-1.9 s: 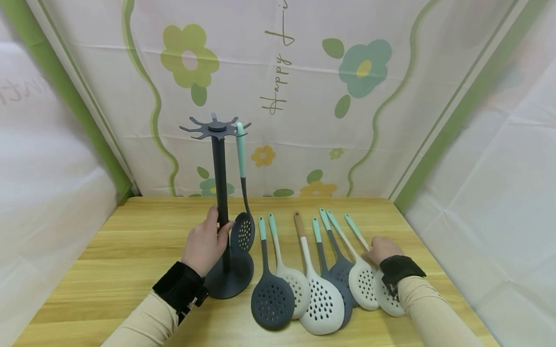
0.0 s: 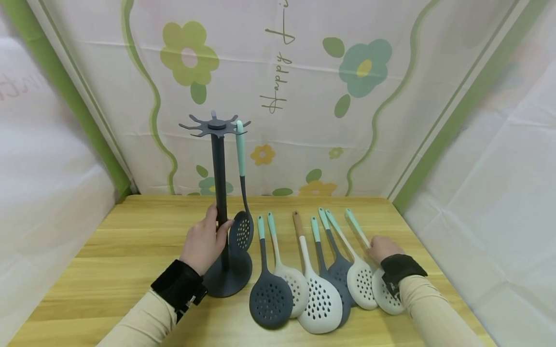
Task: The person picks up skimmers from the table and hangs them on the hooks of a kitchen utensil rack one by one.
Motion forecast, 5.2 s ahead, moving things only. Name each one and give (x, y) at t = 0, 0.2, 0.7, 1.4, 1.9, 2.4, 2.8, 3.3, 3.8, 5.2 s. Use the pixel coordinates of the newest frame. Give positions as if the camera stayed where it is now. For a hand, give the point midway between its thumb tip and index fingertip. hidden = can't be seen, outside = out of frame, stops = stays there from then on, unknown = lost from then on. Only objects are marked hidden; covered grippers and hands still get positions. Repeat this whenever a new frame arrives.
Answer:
white skimmer with mint handle: (374, 257) (375, 257) (377, 256) (380, 255) (381, 254) (381, 253) (380, 251) (377, 246) (374, 245) (363, 240)
right hand: (373, 256) (374, 255) (375, 255) (378, 252) (378, 249) (378, 248) (376, 246) (373, 243) (370, 241) (359, 236)

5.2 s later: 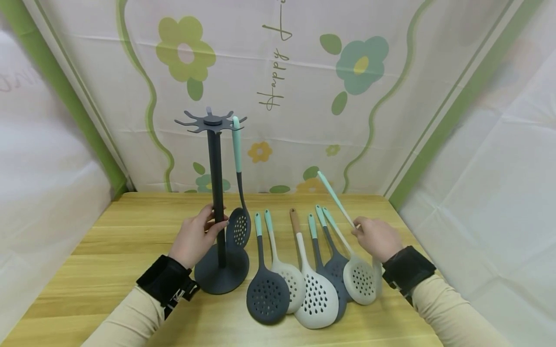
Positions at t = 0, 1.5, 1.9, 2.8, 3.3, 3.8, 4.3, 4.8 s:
white skimmer with mint handle: (360, 237) (345, 229) (344, 229) (336, 226) (329, 223) (319, 220) (311, 217) (302, 212)
right hand: (355, 233) (341, 227) (339, 227) (333, 225) (327, 224) (317, 222) (308, 220) (300, 216)

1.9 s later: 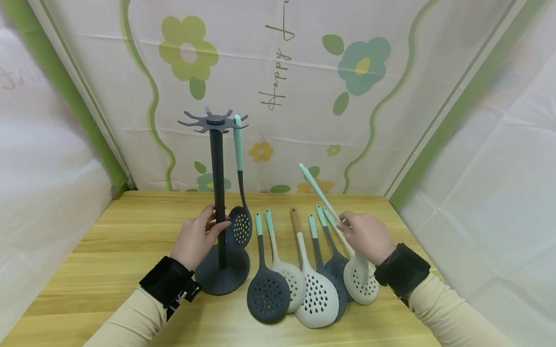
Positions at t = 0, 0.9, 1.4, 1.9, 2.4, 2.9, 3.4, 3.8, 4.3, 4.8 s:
white skimmer with mint handle: (345, 228) (337, 226) (330, 223) (320, 220) (312, 216) (303, 212) (296, 207) (292, 203) (289, 199) (285, 197)
right hand: (340, 227) (334, 225) (328, 223) (318, 221) (309, 219) (301, 215) (293, 212) (289, 208) (285, 204) (281, 201)

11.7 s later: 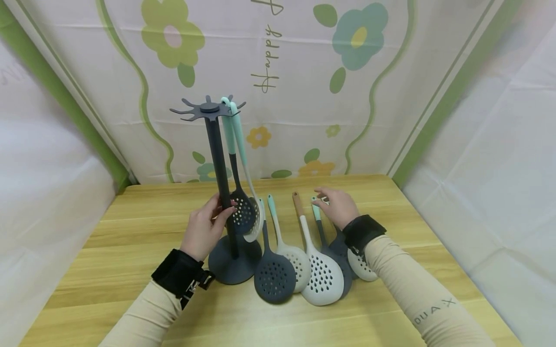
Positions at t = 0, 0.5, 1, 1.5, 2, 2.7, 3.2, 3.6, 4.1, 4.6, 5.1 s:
white skimmer with mint handle: (355, 237) (355, 237) (355, 237) (355, 237) (355, 234) (355, 235) (355, 234) (356, 234) (356, 230) (353, 225) (351, 222)
right hand: (314, 197) (326, 202) (338, 207) (346, 218) (348, 225) (348, 230) (349, 230) (350, 229) (350, 223) (346, 215) (343, 212)

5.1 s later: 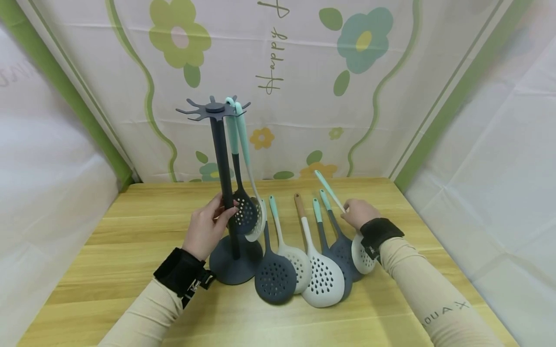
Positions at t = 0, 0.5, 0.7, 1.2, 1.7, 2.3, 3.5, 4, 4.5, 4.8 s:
white skimmer with mint handle: (354, 224) (352, 219) (351, 219) (348, 215) (344, 209) (340, 204) (329, 194) (318, 186) (307, 183) (305, 181)
right hand: (345, 215) (344, 211) (343, 210) (339, 209) (337, 205) (333, 200) (323, 192) (315, 185) (305, 184) (302, 184)

